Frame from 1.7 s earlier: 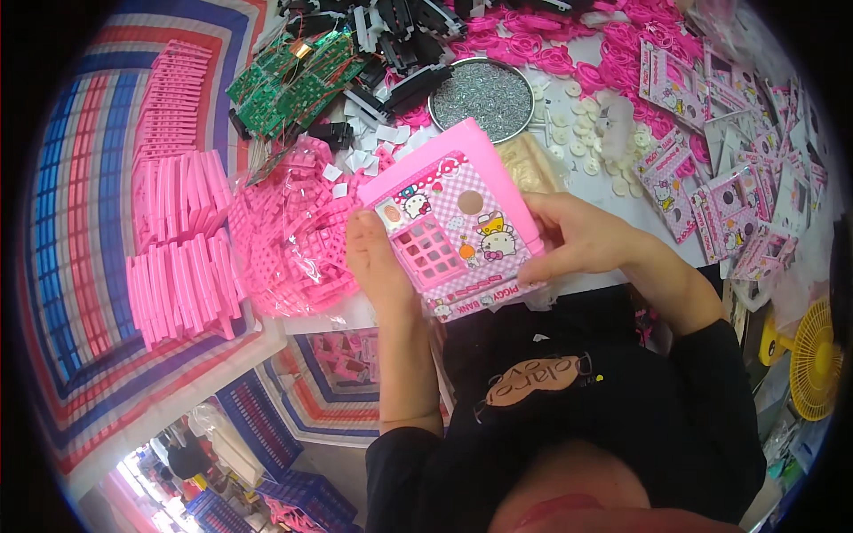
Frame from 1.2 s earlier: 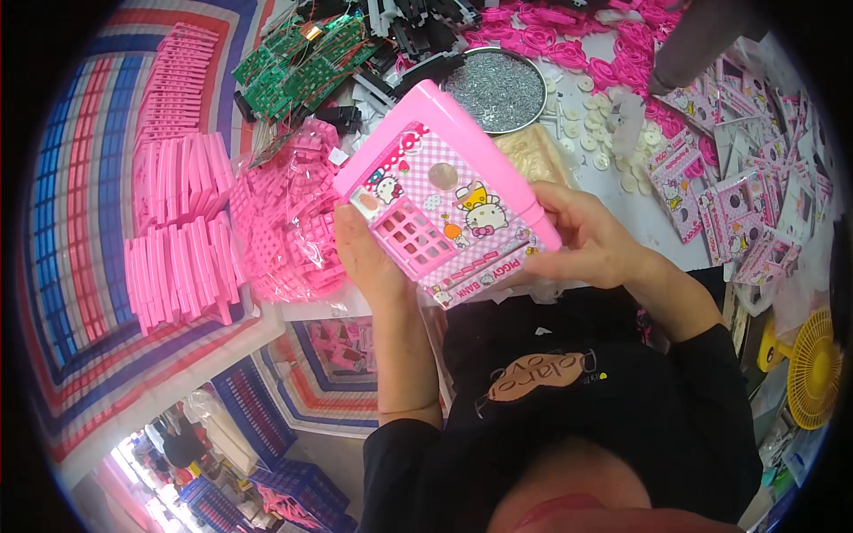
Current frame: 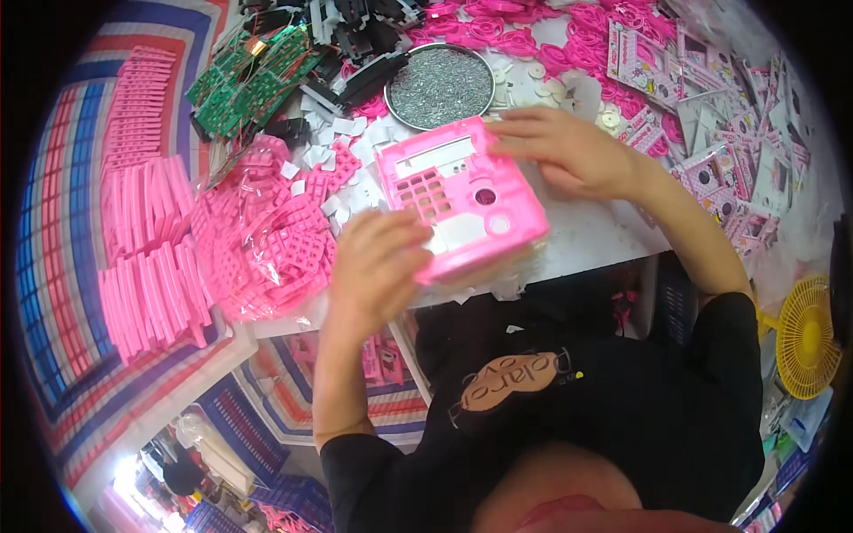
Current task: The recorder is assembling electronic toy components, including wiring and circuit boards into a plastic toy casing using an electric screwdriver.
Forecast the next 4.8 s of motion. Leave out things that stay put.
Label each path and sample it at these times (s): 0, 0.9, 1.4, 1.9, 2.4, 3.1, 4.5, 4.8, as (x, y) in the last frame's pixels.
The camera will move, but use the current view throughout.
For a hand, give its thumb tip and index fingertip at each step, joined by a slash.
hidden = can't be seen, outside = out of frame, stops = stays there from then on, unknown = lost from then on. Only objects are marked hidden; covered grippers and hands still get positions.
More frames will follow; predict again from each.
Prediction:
pink toy casing panel: (460, 197) (465, 196) (466, 196) (461, 199) (469, 205) (471, 205) (448, 193) (442, 218)
grey electric screwdriver: (645, 19) (645, 19) (645, 19) (645, 19) (645, 19) hidden (561, 187) (569, 47)
pink button keypad: (340, 164) (340, 164) (340, 164) (340, 164) (340, 164) (340, 164) (340, 164) (346, 182)
left hand: (419, 272)/(424, 254) (477, 254)/(476, 222) (474, 248)/(478, 220) (457, 222)/(458, 206) (433, 141)/(428, 131) (455, 103)/(435, 106) (497, 225)/(486, 205) (352, 156)/(346, 135)
right hand: (536, 175)/(494, 147) (532, 106)/(535, 97) (551, 107)/(543, 97) (495, 204)/(498, 194) (500, 196)/(506, 189) outside (484, 220)/(485, 195) (510, 122)/(471, 74)

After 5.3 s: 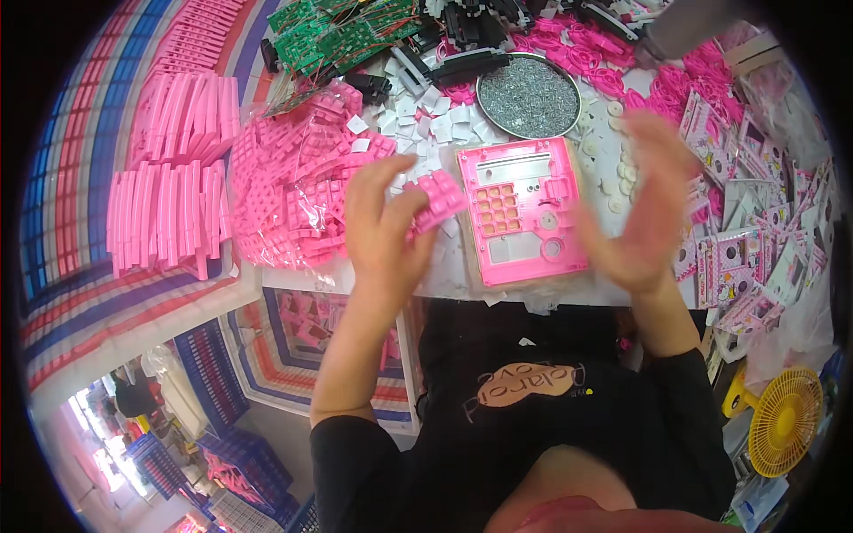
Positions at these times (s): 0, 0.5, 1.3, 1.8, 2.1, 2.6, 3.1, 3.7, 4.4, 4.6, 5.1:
pink button keypad: (436, 197) (503, 223) hidden hidden (517, 215) stops
brown-backed circuit board with wires: hidden hidden hidden hidden (390, 12) (343, 39) (455, 214) (381, 222) (405, 225) (424, 235) (481, 283)
left hand: (423, 207)/(421, 193) (476, 282)/(469, 253) (322, 59)/(306, 71) (370, 12)/(339, 20) (366, 45)/(358, 32) (336, 65)/(320, 45) (432, 234)/(393, 180) (345, 226)/(370, 193) (383, 231)/(392, 204) (396, 233)/(404, 210) (455, 280)/(464, 263)
right hand: (573, 199)/(607, 141) (517, 209)/(516, 201) (509, 299)/(489, 212) (511, 293)/(490, 211) (515, 268)/(497, 211) (522, 175)/(501, 156) (497, 182)/(482, 181) (486, 201)/(473, 194) (539, 223)/(533, 240) (568, 286)/(562, 296) (592, 320)/(586, 327)

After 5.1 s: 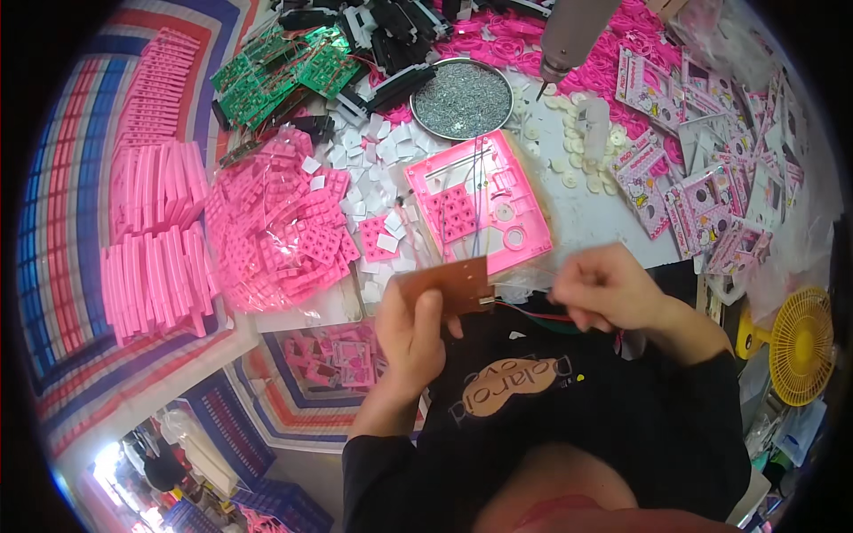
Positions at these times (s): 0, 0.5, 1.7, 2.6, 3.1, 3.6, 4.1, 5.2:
grey electric screwdriver: (576, 29) (576, 29) (576, 29) (576, 29) (576, 29) (576, 29) (576, 29) (609, 10)
brown-backed circuit board with wires: (445, 288) (485, 261) (457, 211) (456, 211) (450, 209) (448, 213) (451, 208) (463, 208)
left hand: (419, 291)/(425, 273) (464, 268)/(488, 254) (428, 273)/(418, 246) (441, 251)/(436, 235) (463, 262)/(457, 230) (445, 103)/(437, 100) (433, 79)/(422, 82) (468, 239)/(462, 242)
right hand: (563, 298)/(561, 305) (501, 260)/(468, 232) (466, 197)/(448, 182) (463, 203)/(448, 179) (489, 257)/(465, 217) (466, 258)/(450, 224) (455, 258)/(459, 235) (642, 1)/outside

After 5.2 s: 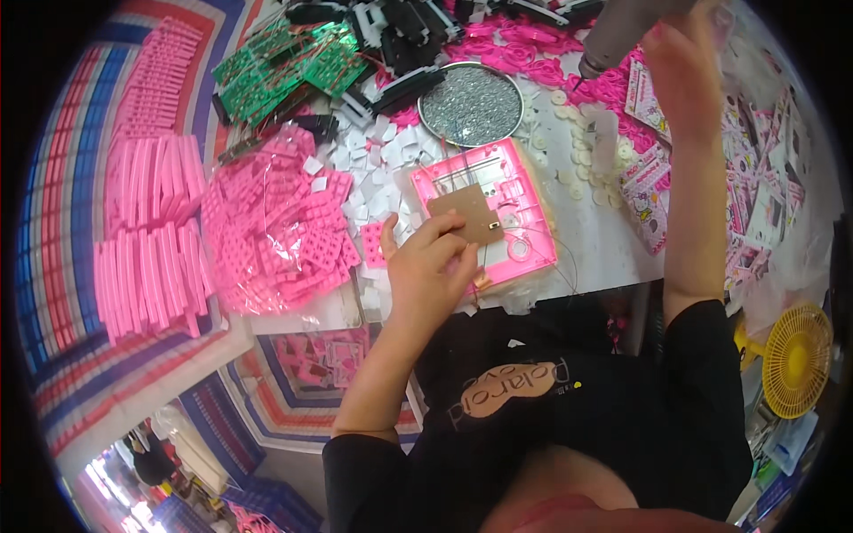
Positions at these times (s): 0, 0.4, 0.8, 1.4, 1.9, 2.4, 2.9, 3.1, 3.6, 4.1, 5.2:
grey electric screwdriver: (626, 27) (609, 115) (585, 142) (588, 138) (592, 102) (545, 129) (624, 148) (662, 151) (631, 114) (580, 173) (592, 123)
left hand: (468, 249)/(461, 252) (465, 249)/(464, 242) (466, 247)/(466, 239) (467, 249)/(466, 240) (466, 247)/(463, 249) (469, 248)/(462, 248) (473, 239)/(476, 233) (487, 224)/(485, 223) (447, 121)/(441, 121) (445, 101)/(449, 101) (467, 258)/(442, 256)
right hand: (660, 20)/outside (486, 178)/(468, 135) (470, 218)/(461, 180) (477, 213)/(463, 176) (468, 172)/(469, 148) (446, 191)/(451, 170) (498, 218)/(489, 177) (538, 199)/(533, 152) (506, 175)/(505, 139) (455, 243)/(461, 211) (437, 214)/(428, 184)

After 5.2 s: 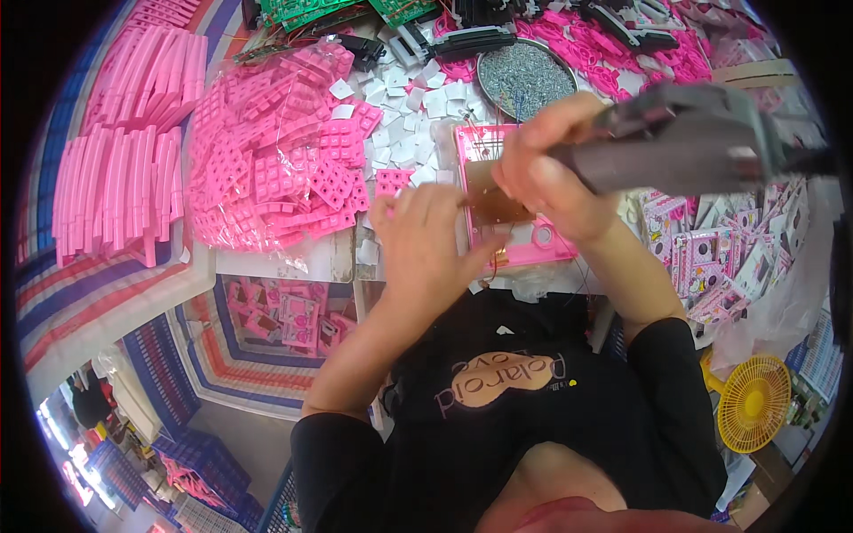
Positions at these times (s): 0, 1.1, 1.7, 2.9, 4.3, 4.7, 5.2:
grey electric screwdriver: (666, 144) (603, 72) stops
left hand: (495, 231)/(470, 222) (463, 259)/(457, 259) (491, 234)/(490, 229) (482, 229)/(487, 220) (487, 224)/(491, 216) (483, 233)/(489, 221) (436, 215)/(428, 194)
right hand: (525, 172)/(524, 137) (507, 236)/(501, 216) (514, 227)/(507, 217) (518, 222)/(513, 213) (505, 248)/(507, 238) (509, 251)/(504, 239) (518, 260)/(505, 243)

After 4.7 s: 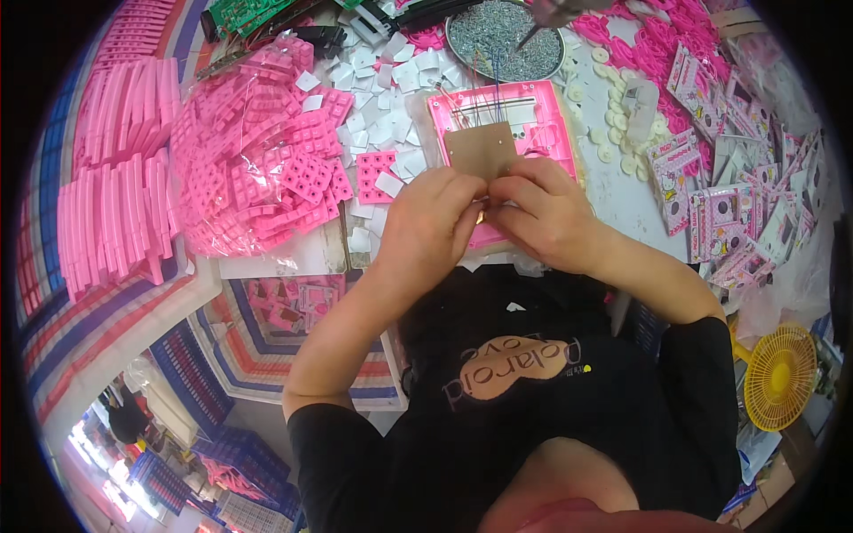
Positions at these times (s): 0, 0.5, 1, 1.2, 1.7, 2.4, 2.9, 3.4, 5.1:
pink toy casing panel: (503, 160) (503, 160) (503, 160) (503, 160) (503, 160) (503, 160) (503, 160) (510, 166) (510, 176)
left hand: (477, 207)/(480, 194) (422, 194)/(408, 174) (446, 150)/(447, 156) (459, 152)/(462, 148) (516, 209)/(523, 115) (546, 191)/(551, 166) (533, 255)/(564, 236) (531, 254)/(567, 235) (506, 136)/(501, 132)
right hand: (508, 223)/(500, 211) (518, 233)/(500, 215) (502, 244)/(480, 208) (511, 254)/(488, 221) (547, 206)/(542, 182) (578, 250)/(573, 238) (574, 239)/(569, 216) (546, 144)/(539, 134) (542, 177)/(542, 166)

